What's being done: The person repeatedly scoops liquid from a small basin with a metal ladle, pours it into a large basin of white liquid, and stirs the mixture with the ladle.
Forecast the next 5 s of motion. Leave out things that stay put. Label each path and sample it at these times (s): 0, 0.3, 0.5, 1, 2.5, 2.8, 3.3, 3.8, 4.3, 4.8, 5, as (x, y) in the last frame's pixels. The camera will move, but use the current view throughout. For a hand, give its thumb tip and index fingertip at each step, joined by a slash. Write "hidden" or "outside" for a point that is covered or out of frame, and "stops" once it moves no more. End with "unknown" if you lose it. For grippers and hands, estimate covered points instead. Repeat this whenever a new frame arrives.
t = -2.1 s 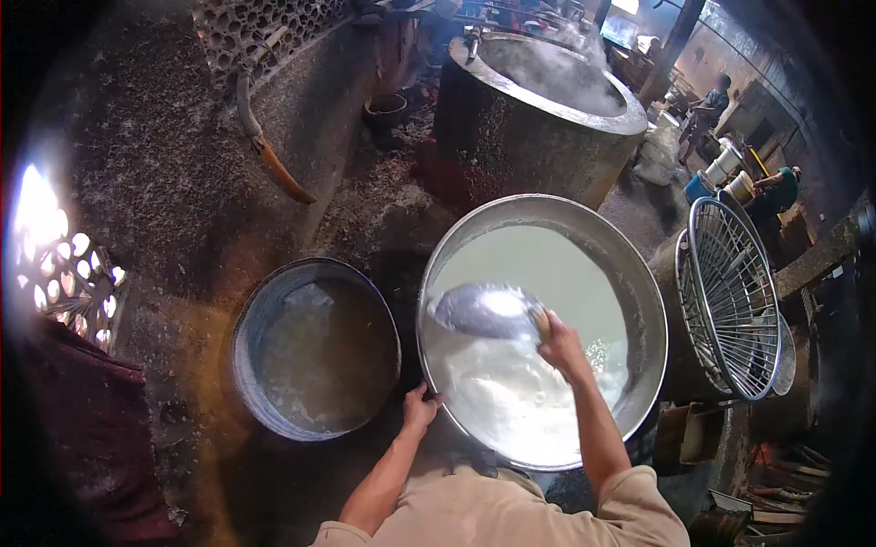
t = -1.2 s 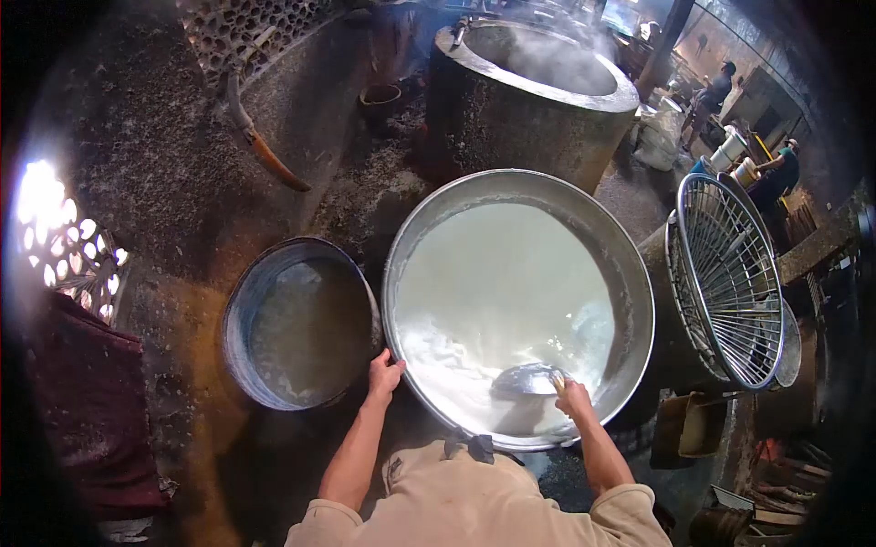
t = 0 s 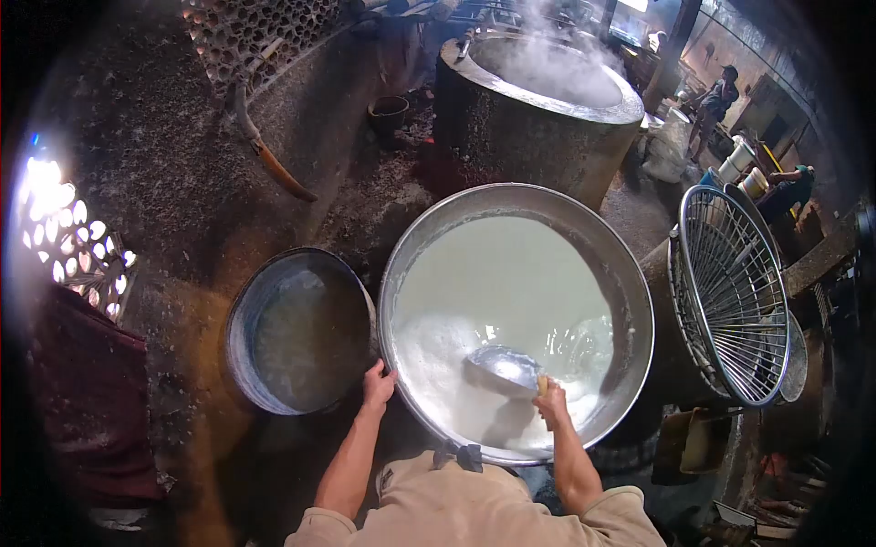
metal ladle with wooden handle: (508, 368) (468, 384) (452, 374) (446, 301) (558, 341) (517, 365) (459, 378) (446, 288) (495, 362) (563, 400) (596, 375)
right hand: (537, 397)/(541, 382) (498, 420)/(505, 401) (492, 415)/(498, 389) (486, 320)/(489, 303) (590, 368)/(592, 360) (544, 392)/(547, 381) (497, 417)/(503, 394) (490, 309)/(489, 289) (522, 374)/(527, 370) (608, 418)/(607, 399) (644, 396)/(641, 376)

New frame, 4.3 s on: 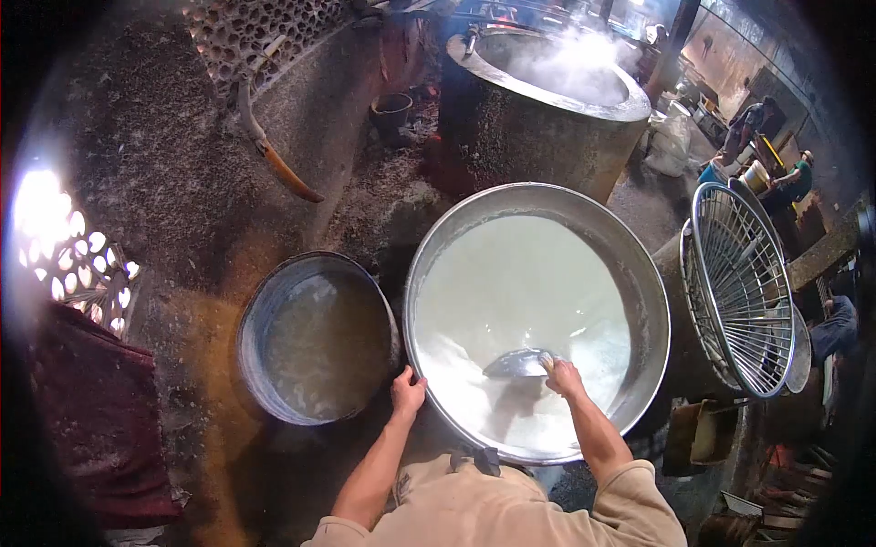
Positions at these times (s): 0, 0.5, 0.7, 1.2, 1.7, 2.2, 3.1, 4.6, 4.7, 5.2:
metal ladle with wooden handle: (521, 364) (591, 399) (624, 374) (573, 349) (502, 384) (479, 295) (562, 396) (495, 393) (492, 399) (365, 304)
right hand: (549, 375)/(553, 370) (634, 415)/(632, 397) (669, 393)/(665, 373) (603, 376)/(604, 364) (533, 419)/(539, 397) (531, 321)/(530, 294) (598, 412)/(599, 401) (527, 429)/(532, 412) (527, 438)/(532, 416) (411, 378)/(415, 376)

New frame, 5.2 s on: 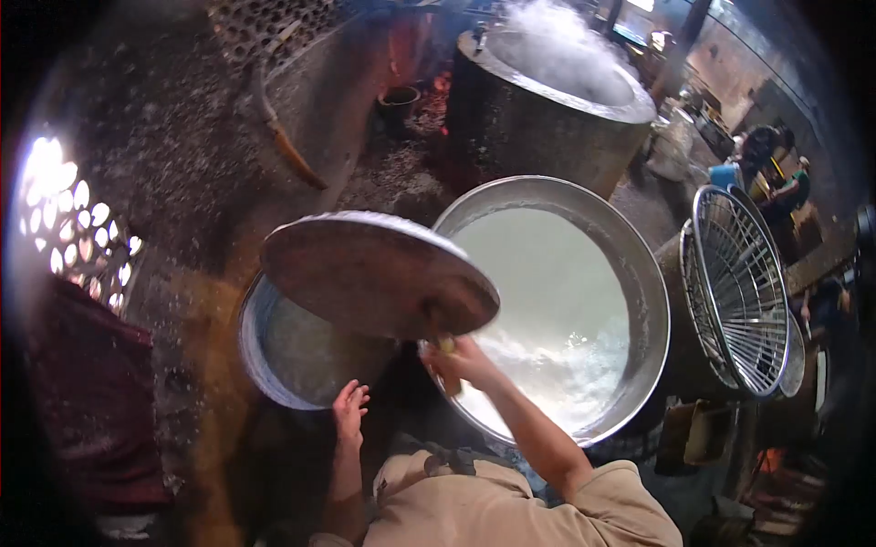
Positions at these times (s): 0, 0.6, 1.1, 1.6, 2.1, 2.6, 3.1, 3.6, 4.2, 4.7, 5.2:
metal ladle with wooden handle: (383, 278) (326, 273) (320, 346) (289, 335) (387, 302) (533, 322) (539, 339) (442, 291) (336, 288) (312, 337) (316, 308)
left hand: (359, 390)/(357, 382) (271, 461)/(273, 462) (293, 499)/(298, 502) (290, 492)/(294, 494) (296, 453)/(301, 447) (333, 453)/(331, 448) (332, 440)/(331, 435) (315, 455)/(312, 449) (270, 506)/(276, 503) (274, 504)/(280, 507) (295, 480)/(298, 478)
right hand: (427, 353)/(430, 352) (362, 276)/(368, 291) (346, 370)/(343, 379) (313, 373)/(317, 373) (433, 363)/(441, 365) (548, 384)/(550, 385) (520, 391)/(521, 392) (433, 363)/(442, 371) (367, 299)/(370, 308) (338, 367)/(336, 375) (359, 357)/(361, 356)

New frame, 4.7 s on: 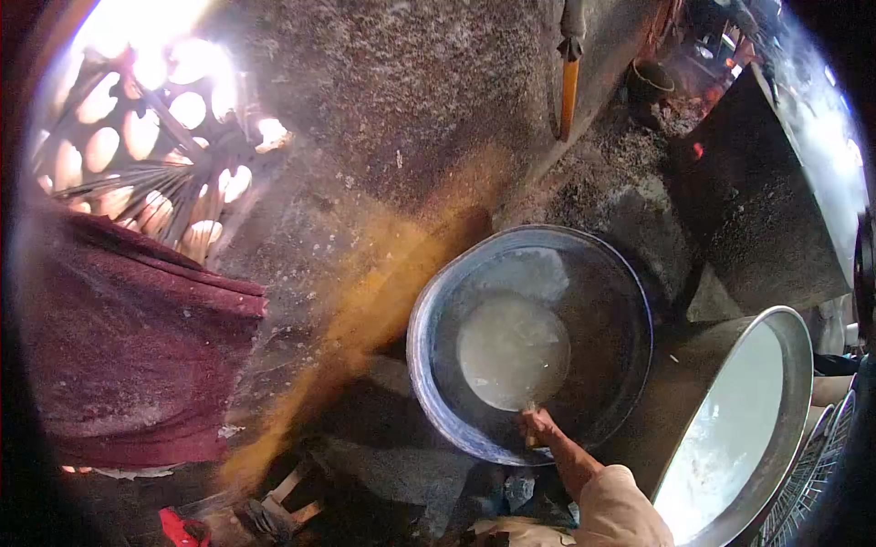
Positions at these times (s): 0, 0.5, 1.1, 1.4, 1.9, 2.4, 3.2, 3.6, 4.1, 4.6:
metal ladle with wooden handle: (513, 354) (608, 406) (737, 470) (729, 471) (717, 469) (757, 483) (729, 430) (705, 478) (710, 536) (760, 485)
left hand: outside/(387, 545) (423, 527)/(422, 518) (528, 528)/(522, 514) (585, 525)/(576, 509) (633, 507)/(631, 493) (663, 488)/(656, 473) (667, 491)/(656, 481) (666, 491)/(656, 482) (665, 490)/(655, 480) (656, 487)/(649, 470)
right hand: (535, 414)/(522, 415) (621, 486)/(623, 484) (712, 524)/(710, 527) (698, 520)/(699, 520) (691, 517)/(690, 518) (736, 527)/(739, 525) (736, 461)/(742, 448) (710, 505)/(714, 497) outside (753, 516)/(761, 506)

